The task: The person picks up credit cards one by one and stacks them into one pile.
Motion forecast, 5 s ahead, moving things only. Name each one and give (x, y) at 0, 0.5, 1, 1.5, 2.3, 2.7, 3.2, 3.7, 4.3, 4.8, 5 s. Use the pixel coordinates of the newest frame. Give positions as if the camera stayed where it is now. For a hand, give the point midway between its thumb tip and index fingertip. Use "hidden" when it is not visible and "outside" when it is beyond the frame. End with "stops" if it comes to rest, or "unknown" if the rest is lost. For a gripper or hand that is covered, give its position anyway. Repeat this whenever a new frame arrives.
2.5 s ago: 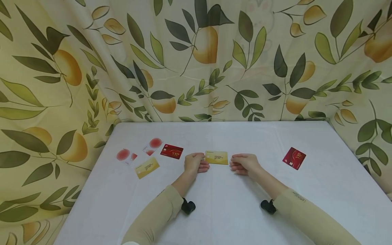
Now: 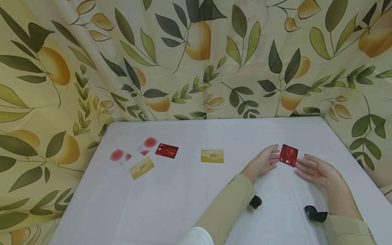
red VIP card: (288, 155) (286, 156) (283, 158) (279, 160) (261, 153) (251, 154) (237, 154) (222, 153) (213, 154) stops
left hand: (286, 148) (283, 148) (277, 149) (273, 151) (260, 156) (249, 155) (235, 153) (219, 153) (211, 152) stops
right hand: (310, 152) (308, 153) (301, 157) (292, 161) (273, 155) (269, 153) (256, 153) (240, 153) (231, 152) stops

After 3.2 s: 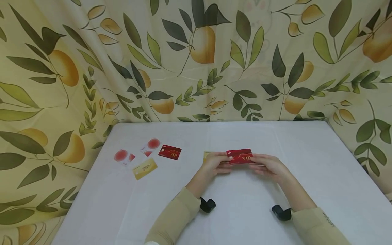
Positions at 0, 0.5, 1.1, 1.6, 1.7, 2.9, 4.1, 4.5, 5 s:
red VIP card: (240, 157) (224, 155) (215, 156) stops
left hand: (237, 156) (222, 155) (213, 154) (212, 154) (212, 154) (213, 156) (189, 147) (167, 145) (157, 145)
right hand: (259, 156) (243, 155) (233, 154) (232, 155) (232, 155) (232, 156) (224, 153) (211, 153) (199, 151)

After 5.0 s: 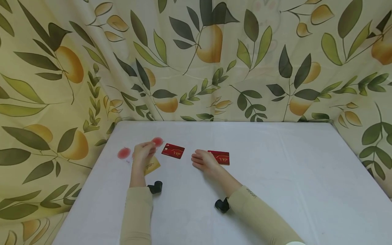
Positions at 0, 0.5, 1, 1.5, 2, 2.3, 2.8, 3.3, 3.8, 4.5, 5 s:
red VIP card: (173, 151) (173, 151) (173, 151) (174, 151) (176, 151) (177, 152) (178, 153) (183, 149) (191, 146) (209, 149) (217, 155)
left hand: (161, 143) (165, 144) (166, 144) (168, 144) (170, 143) (171, 144) (174, 148) (180, 150) (187, 147) (205, 150) (214, 154)
right hand: (203, 151) (196, 149) (194, 149) (195, 149) (196, 148) (197, 149) (197, 151) (200, 150) (207, 148) (226, 152) (234, 157)

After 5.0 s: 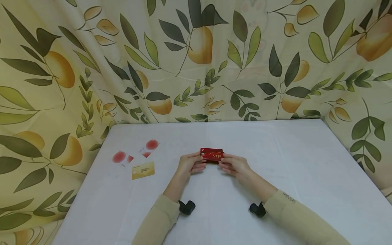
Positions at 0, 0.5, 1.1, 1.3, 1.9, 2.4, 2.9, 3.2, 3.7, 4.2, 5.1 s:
left hand: (209, 154) (211, 157) (211, 157) (211, 157) (211, 157) (211, 158) (210, 157) (210, 157) (206, 155) (186, 156) (133, 164)
right hand: (229, 156) (231, 158) (231, 158) (231, 158) (231, 158) (230, 159) (231, 159) (231, 159) (231, 156) (219, 154) (184, 160)

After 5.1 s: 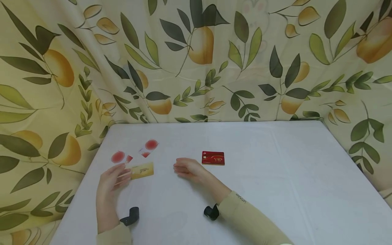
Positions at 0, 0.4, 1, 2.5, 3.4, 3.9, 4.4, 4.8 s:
gold VIP card: (142, 171) (142, 171) (142, 171) (145, 170) (150, 169) (153, 164) (161, 158) (172, 154)
left hand: (132, 165) (124, 169) (128, 170) (132, 168) (143, 168) (150, 166) (158, 160) (168, 156)
right hand: (184, 161) (174, 163) (166, 163) (167, 160) (170, 163) (171, 162) (179, 157) (190, 154)

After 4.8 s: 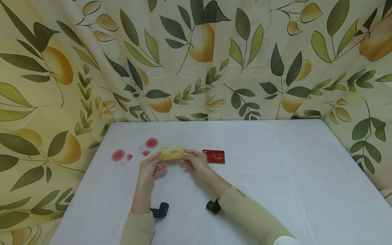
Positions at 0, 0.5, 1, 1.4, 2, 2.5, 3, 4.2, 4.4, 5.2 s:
gold VIP card: (172, 153) (190, 151) (204, 152) (211, 154) (214, 155) (214, 155) (214, 156) stops
left hand: (169, 155) (186, 153) (200, 153) (208, 154) (211, 156) (211, 156) (211, 157) (210, 157) (211, 157) (185, 149)
right hand: (190, 153) (207, 153) (220, 155) (228, 156) (231, 157) (230, 157) (230, 158) (230, 159) (230, 159) (216, 147)

